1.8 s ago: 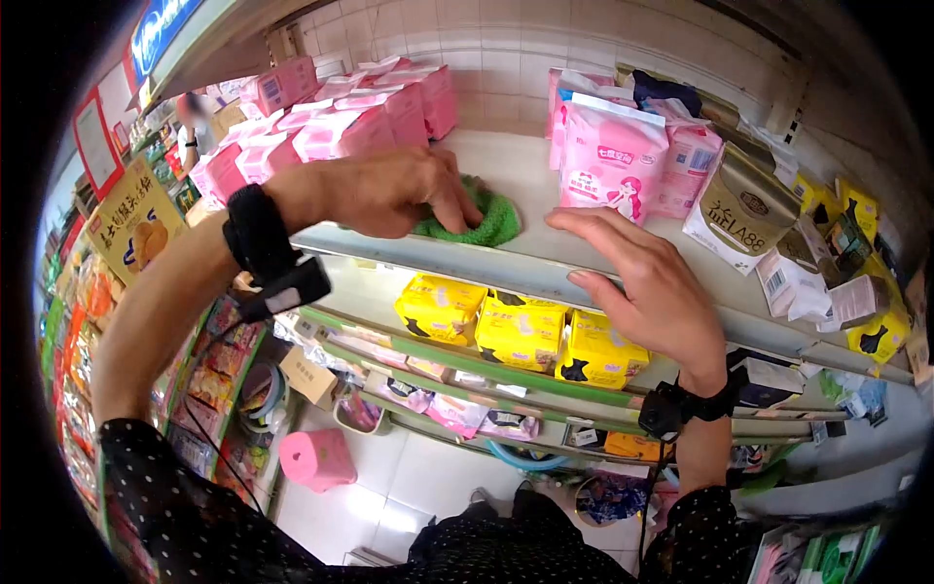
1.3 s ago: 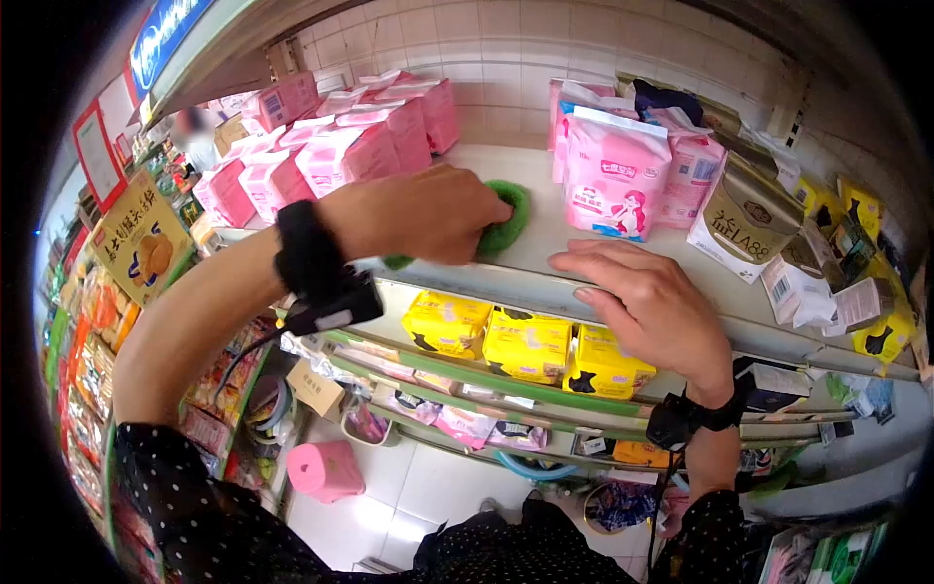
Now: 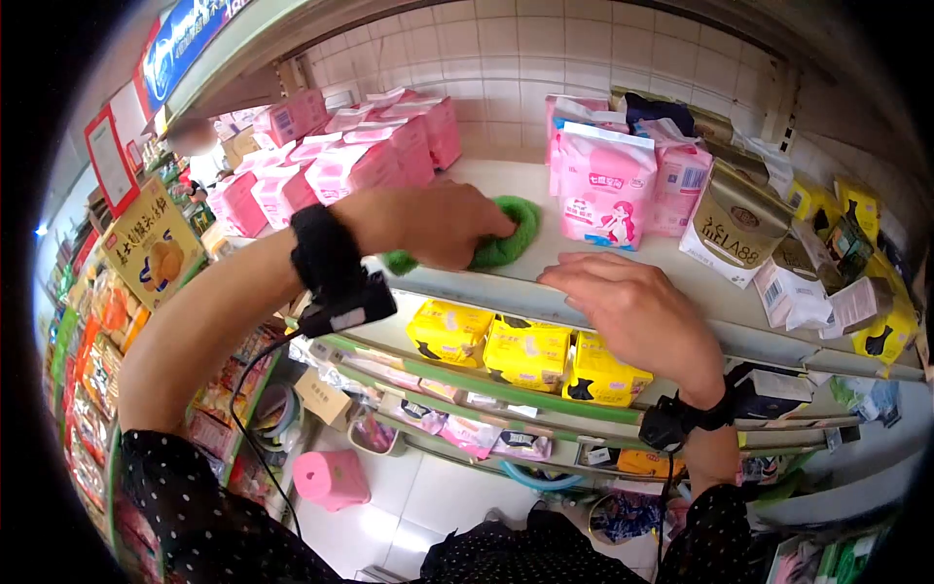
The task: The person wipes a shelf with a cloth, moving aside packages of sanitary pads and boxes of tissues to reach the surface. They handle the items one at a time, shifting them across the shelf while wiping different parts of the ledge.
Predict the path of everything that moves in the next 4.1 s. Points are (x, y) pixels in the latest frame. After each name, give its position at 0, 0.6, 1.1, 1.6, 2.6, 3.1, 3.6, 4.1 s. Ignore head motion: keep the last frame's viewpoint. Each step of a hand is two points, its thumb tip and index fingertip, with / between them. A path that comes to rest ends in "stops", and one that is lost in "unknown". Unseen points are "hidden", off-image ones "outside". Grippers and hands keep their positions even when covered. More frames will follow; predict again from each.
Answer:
green cleaning cloth: (504, 234) (523, 151) (498, 218) (406, 221) (406, 425) (376, 393) (386, 402) (378, 428)
left hand: (466, 254)/(501, 243) (500, 146)/(513, 146) (480, 221)/(522, 225) (339, 206)/(423, 126) (348, 461)/(384, 370) (341, 338)/(359, 320) (327, 367)/(363, 336) (353, 417)/(397, 355)
right hand: (583, 301)/(557, 282) (586, 301)/(560, 283) (574, 297)/(556, 284) (579, 279)/(566, 241) (471, 264)/(450, 272) (407, 530)/(379, 506) (431, 382)/(428, 351) (415, 432)/(370, 382)

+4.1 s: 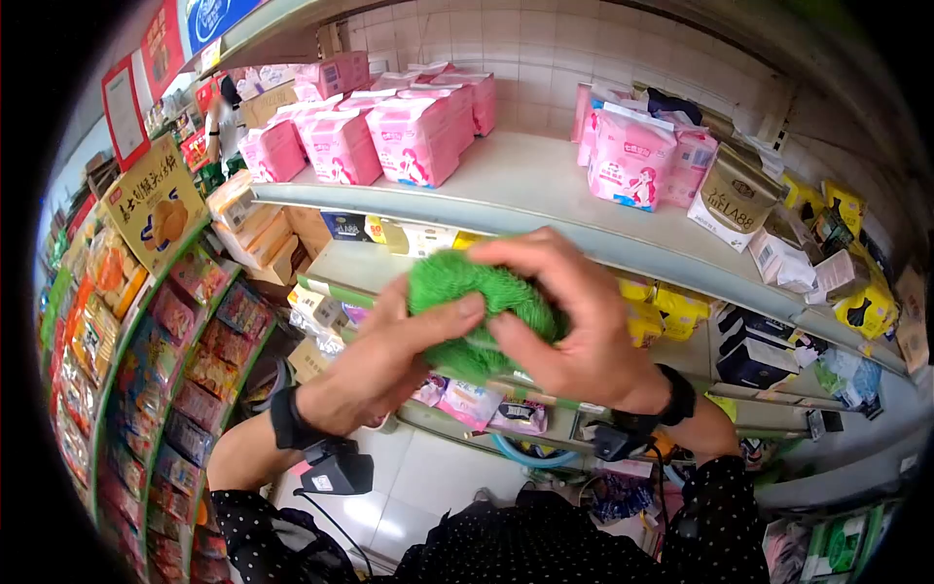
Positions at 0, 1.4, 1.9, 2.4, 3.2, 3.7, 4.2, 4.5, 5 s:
green cleaning cloth: (476, 310) (533, 137) (548, 194) (538, 138) (547, 195) (596, 203) (592, 205) (552, 182) (538, 136)
left hand: (465, 289)/(485, 254) (540, 138)/(547, 130) (516, 200)/(538, 194) (535, 133)/(545, 127) (516, 200)/(540, 192) (588, 226)/(598, 191) (577, 225)/(591, 195) (539, 191)/(541, 177) (530, 134)/(539, 132)
right hand: (510, 313)/(490, 252) (623, 273)/(629, 217) (625, 270)/(627, 209) stops

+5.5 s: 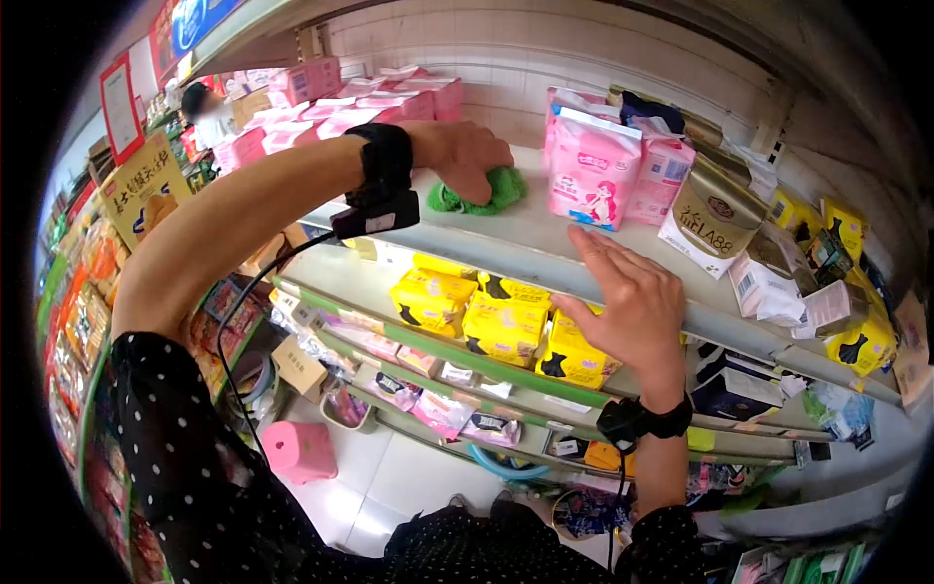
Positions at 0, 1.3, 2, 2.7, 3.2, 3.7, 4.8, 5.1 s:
green cleaning cloth: (486, 191) (462, 182) (539, 217) (504, 264) (501, 253) (495, 258) (510, 260) (518, 264)
pink sanitary pad pack with white top: (593, 169) (593, 169) (593, 169) (585, 168) (557, 165) (564, 174) (424, 162) (424, 162)
pink sanitary pad pack with blue-patterned end: (550, 139) (550, 139) (550, 139) (550, 139) (550, 139) (550, 139) (578, 140) (574, 141)
left hand: (479, 199)/(495, 185) (472, 192)/(467, 172) (523, 246)/(549, 231) (465, 315)/(504, 268) (478, 316)/(503, 269) (484, 314)/(499, 270) (486, 314)/(509, 261) (483, 310)/(511, 262)
right hand: (566, 297)/(581, 231) (569, 296)/(583, 233) (569, 289)/(577, 204) (595, 180)/(596, 107) (574, 141)/(583, 118) (559, 183)/(545, 117) (578, 128)/(585, 88) (585, 145)/(587, 95)

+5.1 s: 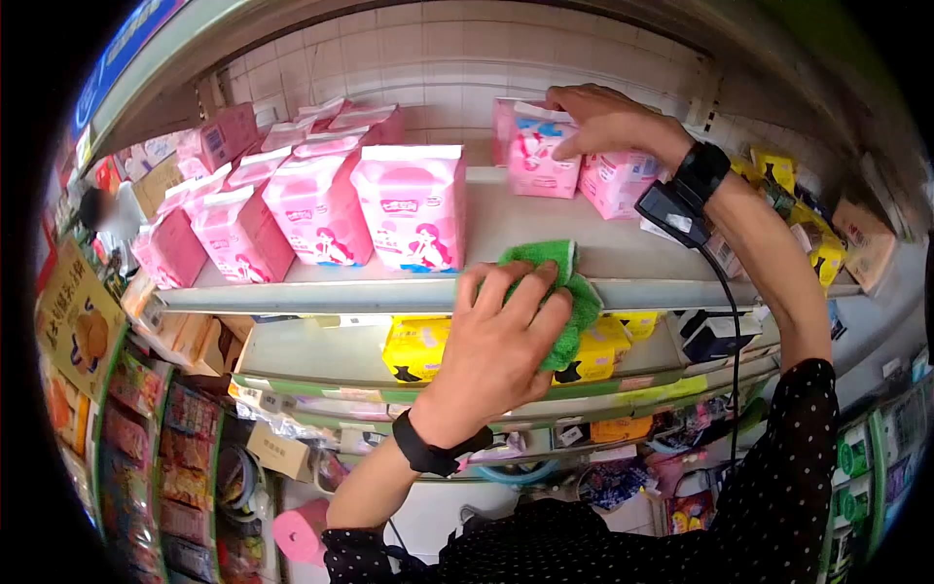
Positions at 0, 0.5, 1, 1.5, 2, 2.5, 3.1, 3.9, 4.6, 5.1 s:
green cleaning cloth: (562, 299) (561, 295) (564, 297) (564, 296) (559, 297) (563, 297) (561, 297) (563, 298) (577, 287) (578, 240)
pink sanitary pad pack with blue-patterned end: (544, 153) (455, 138) (435, 144) stops
plain pink sanitary pad pack: (506, 128) (506, 128) (506, 128) (506, 128) (524, 132) (522, 130) (440, 109) (443, 128) stops
left hand: (534, 354)/(560, 301) (538, 353)/(563, 298) (538, 351)/(566, 300) (538, 349)/(563, 301) (538, 356)/(562, 298) (538, 356)/(566, 300) (537, 357)/(564, 304) (536, 351)/(562, 302) (565, 312)/(571, 270) (593, 264)/(555, 241)
right hand: (563, 157)/(549, 104) (466, 142)/(470, 101) (439, 146)/(447, 122) (449, 137)/(459, 130) (529, 120)/(524, 96) (527, 131)/(524, 97) (435, 120)/(453, 107) (582, 144)/(567, 140) (668, 277)/(646, 259) (659, 300)/(632, 263)

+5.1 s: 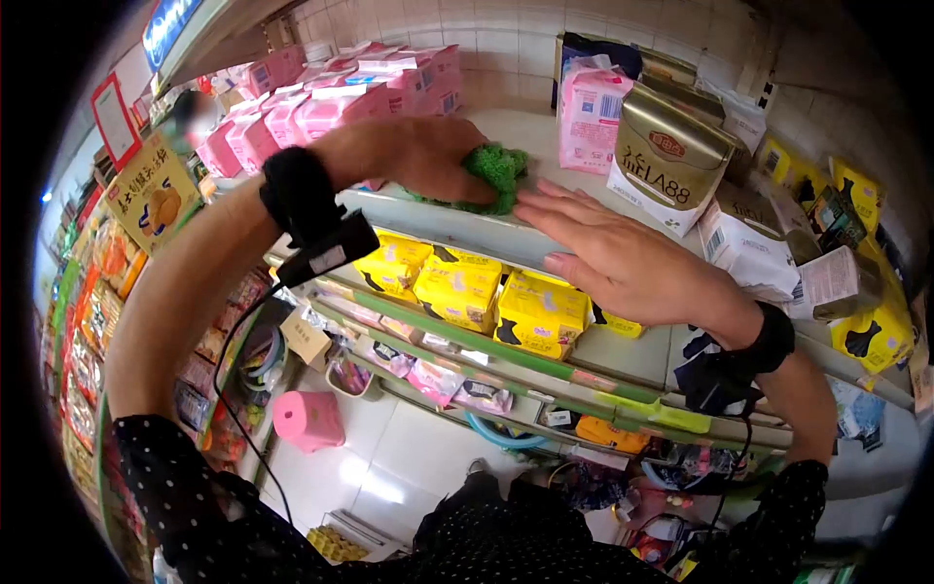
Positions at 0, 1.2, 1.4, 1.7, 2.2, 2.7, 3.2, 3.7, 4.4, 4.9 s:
green cleaning cloth: (489, 177) (497, 166) (480, 187) (526, 128) (531, 116) (517, 170) (507, 176) (496, 183) (495, 170) (494, 162)
left hand: (487, 203)/(474, 176) (459, 177)/(489, 163) (446, 201)/(489, 182) (497, 131)/(511, 122) (502, 123)/(521, 118) (481, 185)/(509, 168) (524, 107)/(530, 96) (468, 205)/(481, 179) (530, 108)/(536, 99) (498, 169)/(536, 150)
right hand: (551, 266)/(533, 212) (541, 245)/(493, 216) stops

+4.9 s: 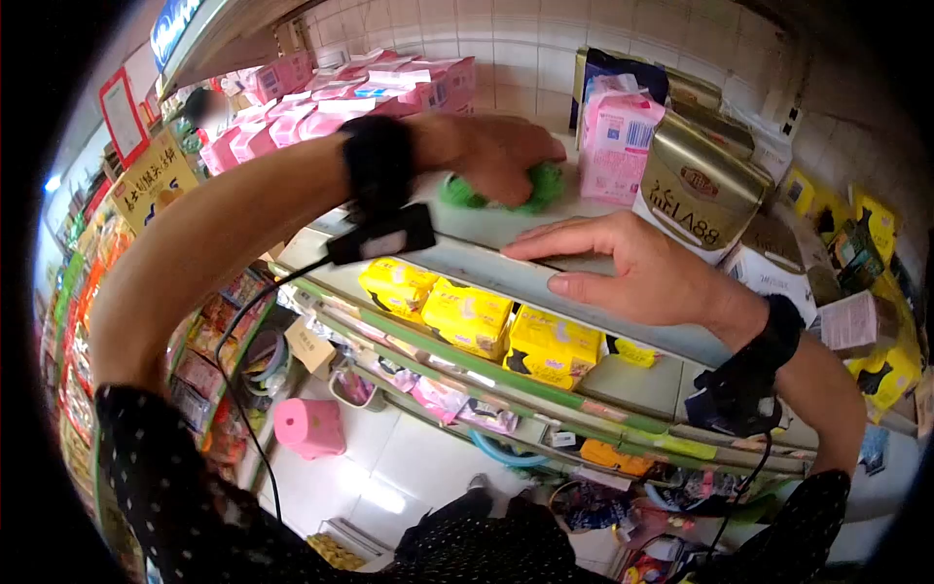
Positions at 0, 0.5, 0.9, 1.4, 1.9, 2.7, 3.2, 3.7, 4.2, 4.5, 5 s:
green cleaning cloth: (511, 187) (504, 168) (506, 182) (509, 211) (524, 229) (523, 152) (522, 209) (536, 126) (513, 164) (498, 219) (491, 124)
left hand: (515, 196)/(556, 175) (522, 168)/(546, 160) (531, 124)/(553, 118) (462, 229)/(533, 235) (476, 272)/(543, 258) (548, 150)/(560, 153) (493, 218)/(540, 209) (547, 116)/(565, 117) (508, 170)/(553, 176) (468, 242)/(533, 237) (477, 141)/(521, 82)
right hand: (560, 286)/(516, 256) (567, 285)/(519, 256) (566, 284)/(522, 250) (606, 172)/(567, 142) (610, 167)/(572, 143) (621, 167)/(581, 146) (624, 156)/(584, 141) (625, 155)/(587, 142) (626, 162)/(585, 147) (626, 163)/(585, 149) (617, 171)/(585, 150)

